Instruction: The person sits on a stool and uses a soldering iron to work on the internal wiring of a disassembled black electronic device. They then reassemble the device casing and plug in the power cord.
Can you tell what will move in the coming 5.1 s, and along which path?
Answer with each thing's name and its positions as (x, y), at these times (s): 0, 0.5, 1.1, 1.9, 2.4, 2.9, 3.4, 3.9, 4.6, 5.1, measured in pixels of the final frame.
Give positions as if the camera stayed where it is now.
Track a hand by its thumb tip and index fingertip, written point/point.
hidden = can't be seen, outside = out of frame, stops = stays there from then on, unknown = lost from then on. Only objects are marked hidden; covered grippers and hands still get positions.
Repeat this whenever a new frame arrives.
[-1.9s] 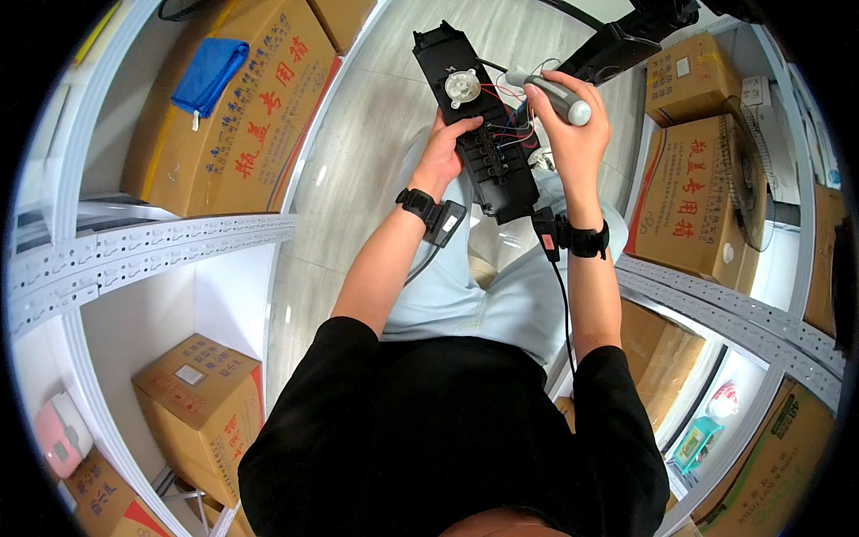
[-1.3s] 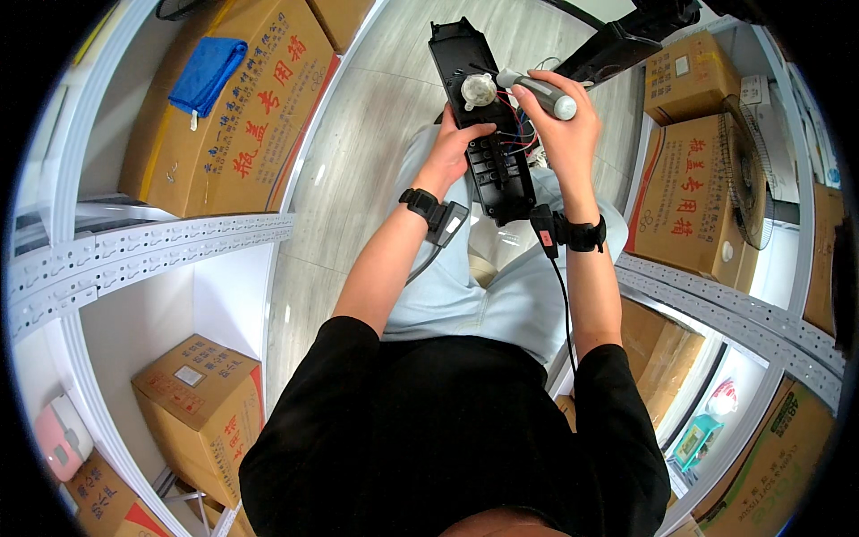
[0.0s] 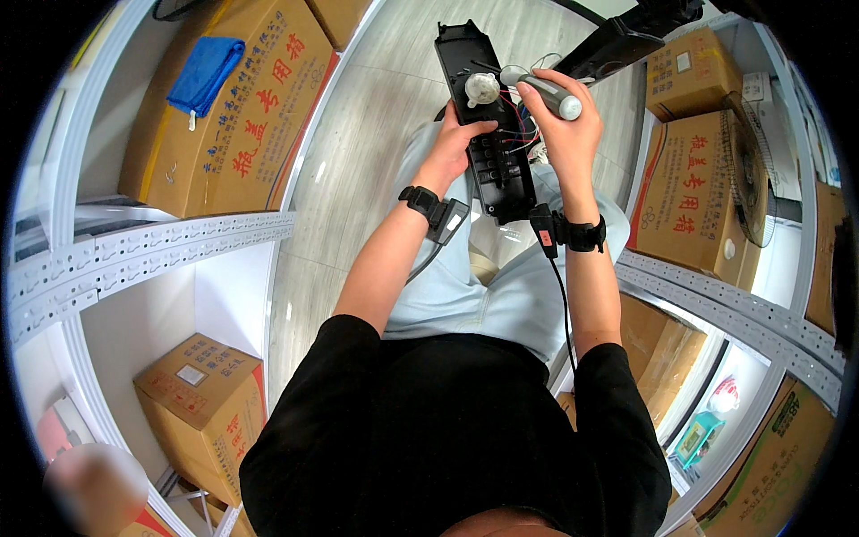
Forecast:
gray-handled screwdriver: (537, 86) (532, 89) (531, 86) (536, 91) (566, 106) (575, 136) (579, 144) (571, 140) (561, 122) (549, 118)
left hand: (495, 126)/(475, 92) (496, 128)/(476, 94) (497, 129)/(476, 94) (500, 133)/(482, 98) (493, 125)/(445, 76) (486, 108)/(484, 96) (480, 106)/(482, 103) (480, 107)/(483, 103) (497, 130)/(485, 88) (498, 132)/(487, 89)
right hand: (521, 88)/(538, 74) (516, 91)/(534, 77) (517, 87)/(533, 75) (521, 90)/(536, 78) (557, 103)/(568, 95) (575, 132)/(580, 120) (579, 141)/(582, 132) (571, 143)/(593, 126) (560, 122)/(585, 111) (543, 115)/(572, 98)

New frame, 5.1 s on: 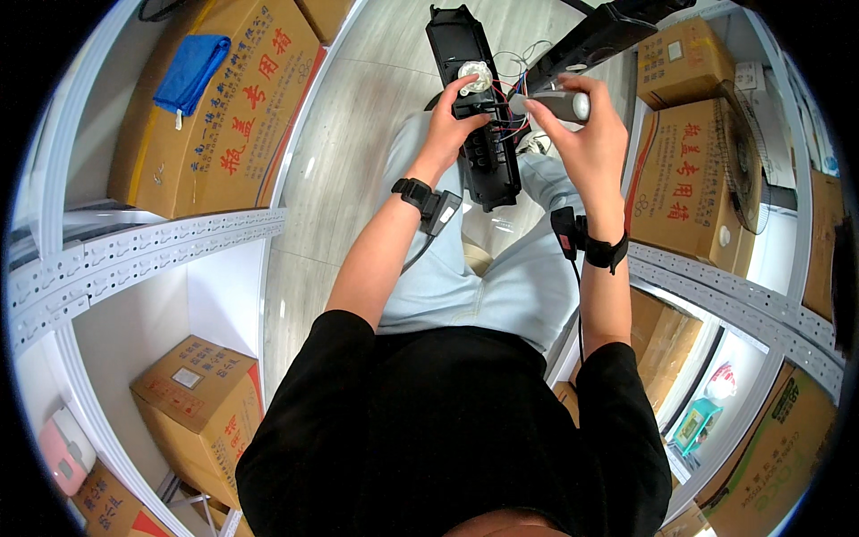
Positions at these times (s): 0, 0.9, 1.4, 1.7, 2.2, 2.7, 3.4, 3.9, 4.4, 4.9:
right hand: (536, 101)/(566, 84) (548, 96)/(570, 71) (537, 96)/(555, 64) (545, 91)/(562, 66) (541, 98)/(563, 69) (548, 91)/(566, 66) (551, 99)/(567, 71) (548, 99)/(570, 81) (541, 97)/(563, 79) (544, 102)/(563, 76)

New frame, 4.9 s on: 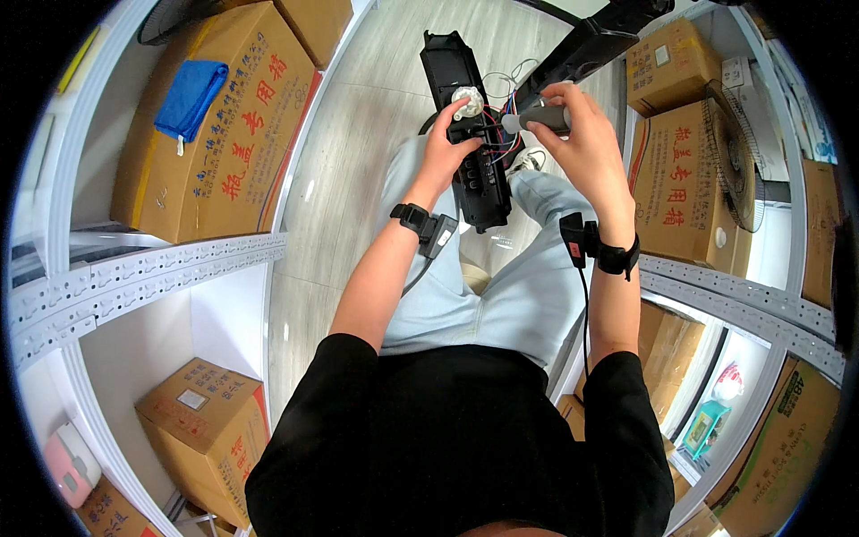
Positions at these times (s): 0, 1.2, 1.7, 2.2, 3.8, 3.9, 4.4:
gray-handled screwdriver: (532, 121) (544, 94) (528, 95) (561, 137) (580, 184) (579, 188) (565, 197)
left hand: (482, 146)/(471, 102) (481, 142)/(466, 98) (484, 144)/(474, 107) (461, 114)/(466, 106) (477, 136)/(459, 102) stops
right hand: (532, 121)/(549, 94) (546, 100)/(568, 86) (529, 98)/(549, 87) (567, 143)/(587, 133) (587, 188)/(605, 172) (587, 194)/(604, 177) (571, 204)/(586, 188)

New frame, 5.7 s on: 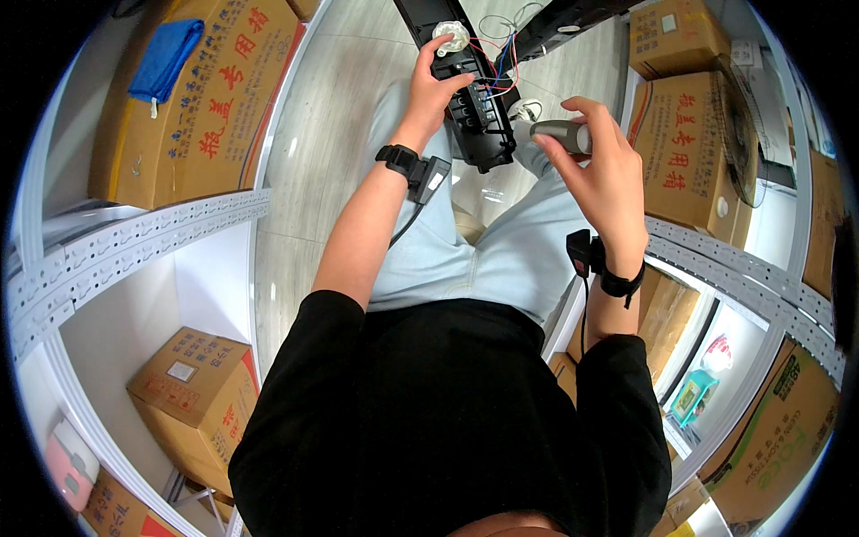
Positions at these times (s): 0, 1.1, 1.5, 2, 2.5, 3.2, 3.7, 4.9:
right hand: (547, 141)/(570, 104) (562, 143)/(578, 104) (557, 143)/(576, 103) (552, 144)/(575, 101) (558, 140)/(578, 112) (563, 143)/(583, 120) stops

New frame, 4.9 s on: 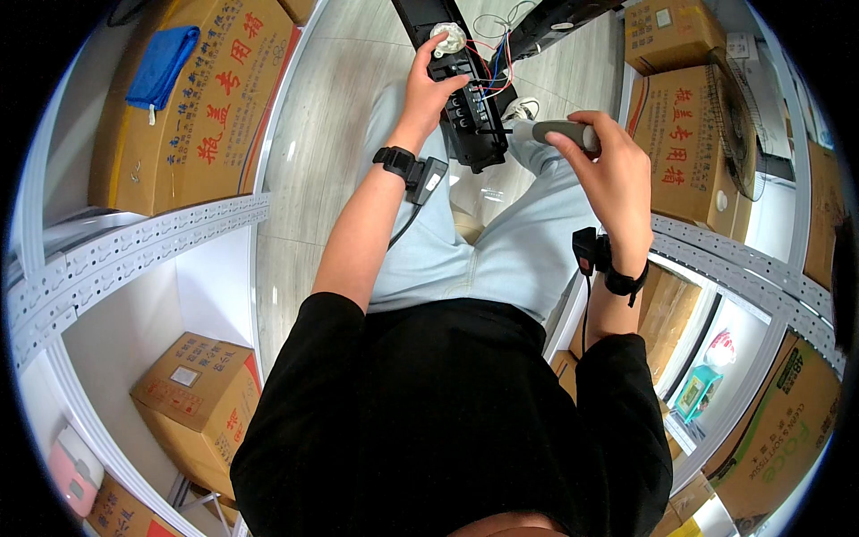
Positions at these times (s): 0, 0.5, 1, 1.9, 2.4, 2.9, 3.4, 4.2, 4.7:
gray-handled screwdriver: (546, 132) (545, 132) (544, 131) (596, 89) (699, 204) (715, 216) (719, 226) stops
black fan control panel cover with switches and wires: (458, 77) (459, 77) (457, 76) (453, 78) (463, 77) (448, 75) (458, 79) (450, 13) outside
left hand: (471, 79)/(447, 36) (471, 80)/(449, 36) (471, 81)/(449, 36) (467, 81)/(439, 35) (468, 73)/(446, 30) (456, 68)/(435, 28) (459, 71)/(439, 30) (460, 12)/outside outside
right hand: (560, 141)/(578, 118) (558, 139)/(579, 118) (556, 144)/(567, 118) (611, 130)/(586, 101) (678, 193)/(664, 184) (703, 199)/(700, 203) (702, 206)/(693, 213) (629, 72)/(621, 66) outside

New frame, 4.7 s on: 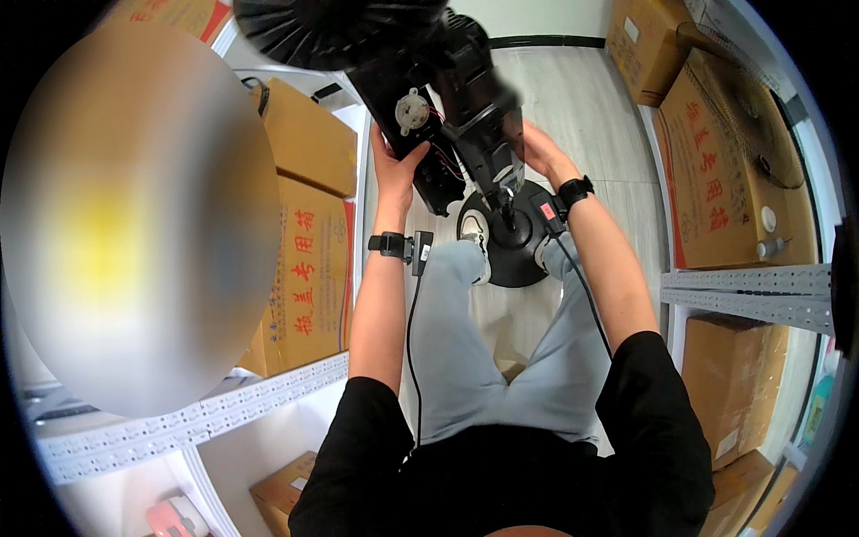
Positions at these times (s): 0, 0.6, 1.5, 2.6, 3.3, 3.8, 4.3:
black fan control panel cover with switches and wires: (416, 138) (431, 84) (439, 99) (444, 112) (443, 116) (447, 121) (450, 125)
left hand: (429, 144)/(388, 112) (443, 140)/(437, 123) (437, 143)/(439, 129) (438, 167)/(432, 147) (441, 173)/(431, 151) unknown
right hand: (502, 111)/(488, 108) (501, 125)/(492, 115) (509, 134)/(498, 124) (504, 146)/(494, 143) (512, 148)/(506, 140) (501, 158)/(496, 153) (502, 162)/(496, 156)

